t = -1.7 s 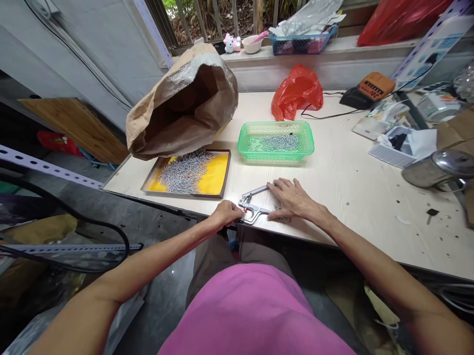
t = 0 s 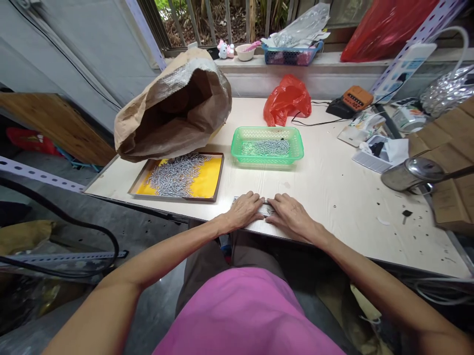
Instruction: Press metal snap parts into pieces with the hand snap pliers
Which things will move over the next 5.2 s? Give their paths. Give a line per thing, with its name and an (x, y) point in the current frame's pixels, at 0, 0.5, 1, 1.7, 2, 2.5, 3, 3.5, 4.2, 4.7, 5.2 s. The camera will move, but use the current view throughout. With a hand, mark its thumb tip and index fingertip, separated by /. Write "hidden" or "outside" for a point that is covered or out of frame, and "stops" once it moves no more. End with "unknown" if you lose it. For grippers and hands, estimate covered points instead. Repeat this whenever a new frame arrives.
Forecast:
silver hand snap pliers: (264, 207) (248, 208) (244, 206) (246, 204) (247, 203) (250, 201) (245, 211) (249, 205) (252, 205) stops
small metal snap part: hidden hidden hidden hidden hidden (213, 192) (226, 207) (238, 210) stops
left hand: (267, 217)/(264, 208) (265, 222)/(272, 221) (225, 220)/(231, 215) (195, 176)/(198, 178) (199, 175)/(201, 178) (212, 194)/(214, 194) (230, 207)/(227, 208) (240, 209)/(236, 214) stops
right hand: (267, 216)/(270, 207) (263, 190)/(262, 189) (228, 220)/(230, 221) (233, 214)/(233, 218) (236, 213)/(236, 216) (232, 213)/(235, 214) (237, 185)/(233, 187) (261, 190)/(257, 186) (262, 217)/(262, 193) (265, 216)/(264, 190) (265, 216)/(266, 197)

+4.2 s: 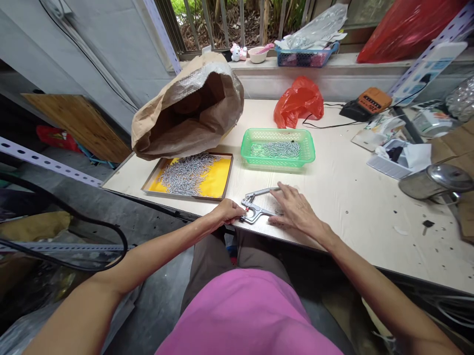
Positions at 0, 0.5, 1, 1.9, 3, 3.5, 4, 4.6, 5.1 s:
silver hand snap pliers: (260, 206) (260, 206) (261, 207) (262, 207) (273, 207) (251, 212) (251, 210) (255, 212) (257, 207)
left hand: (250, 213)/(243, 218) (248, 212)/(242, 218) (250, 212)/(243, 218) (257, 211)/(256, 200) (271, 217)/(275, 209) (271, 226)/(280, 224) unknown
right hand: (270, 219)/(270, 195) (272, 218)/(272, 192) (272, 218)/(274, 199) (273, 215)/(271, 198) (278, 214)/(280, 203) (254, 203)/(252, 202) (234, 208)/(235, 209) (268, 185)/(265, 179) (272, 217)/(270, 217)

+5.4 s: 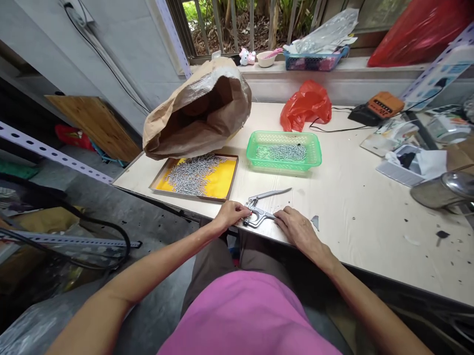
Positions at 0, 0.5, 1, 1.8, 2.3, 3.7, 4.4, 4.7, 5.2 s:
silver hand snap pliers: (263, 210) (264, 209) (264, 209) (270, 208) (277, 210) (258, 208) (260, 210) (260, 208) (264, 208)
left hand: (252, 212)/(250, 216) (251, 217)/(248, 221) (251, 217)/(246, 221) (265, 218)/(265, 204) (278, 218)/(276, 209) unknown
right hand: (276, 219)/(275, 220) (277, 219)/(276, 219) (276, 224)/(277, 191) (276, 219)/(280, 206) (280, 218)/(283, 213) (241, 211)/(242, 213) (275, 196)/(274, 197) (277, 219)/(273, 217) (278, 215)/(274, 217)

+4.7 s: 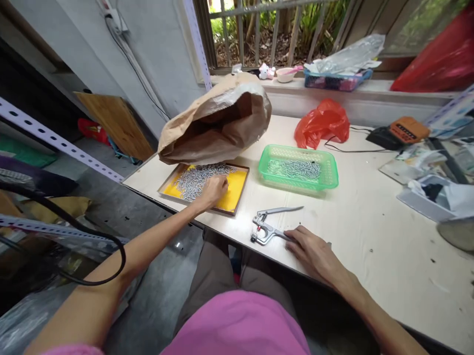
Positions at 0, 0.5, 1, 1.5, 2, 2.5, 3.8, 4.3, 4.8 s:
small metal snap part: hidden (255, 222) (260, 229) (260, 229) (258, 229) (259, 229) hidden hidden (290, 160)
left hand: (226, 187)/(227, 189) (256, 225)/(253, 227) (262, 232)/(257, 234) (261, 234)/(257, 235) (262, 234)/(257, 235) (263, 230)/(257, 231) (287, 254)/(295, 250) (288, 254)/(296, 250) (225, 199)/(227, 202)
right hand: (289, 241)/(284, 238) (290, 237)/(284, 237) (292, 237)/(285, 236) (285, 242)/(284, 225) (284, 240)/(288, 209) (285, 235)/(288, 220) (297, 214)/(299, 214) (253, 238)/(253, 237) (289, 167)/(287, 163)

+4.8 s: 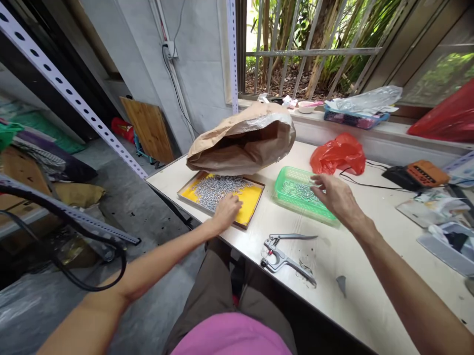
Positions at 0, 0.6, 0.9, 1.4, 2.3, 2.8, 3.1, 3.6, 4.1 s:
silver hand snap pliers: (284, 253) (288, 247) (287, 251) (289, 251) (289, 250) (288, 250) (298, 252) (304, 256) (303, 254)
small metal snap part: hidden (259, 211) (273, 247) (274, 250) (272, 251) (271, 252) hidden hidden hidden
left hand: (241, 210)/(243, 213) (257, 213)/(256, 217) (274, 248)/(270, 253) (278, 254)/(269, 258) (274, 257)/(266, 259) (274, 255)/(265, 257) (293, 263)/(300, 246) (303, 263)/(303, 252) (301, 264)/(307, 256)
right hand: (311, 190)/(308, 185) (301, 265)/(298, 266) (302, 265)/(300, 269) (304, 266)/(301, 269) (300, 273)/(302, 233) (299, 269)/(303, 245) (300, 268)/(303, 248) (307, 267)/(311, 258) (309, 263)/(310, 251)

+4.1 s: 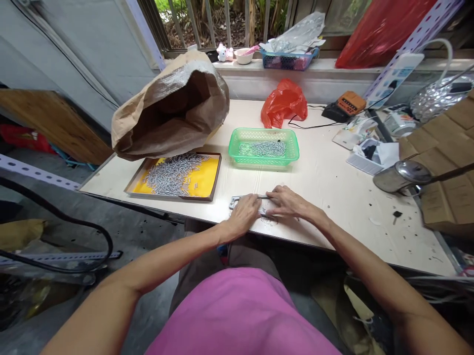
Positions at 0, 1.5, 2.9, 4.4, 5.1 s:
silver hand snap pliers: (261, 206) (244, 207) (249, 206) (260, 205) (261, 208)
left hand: (261, 214)/(265, 206) (192, 189)/(193, 192) (238, 212)/(231, 217) (258, 216)/(260, 200) (259, 216)/(261, 207)
right hand: (267, 211)/(268, 201) (228, 207)/(230, 210) (262, 214)/(263, 218) (262, 217)/(265, 201) (264, 215)/(267, 208)

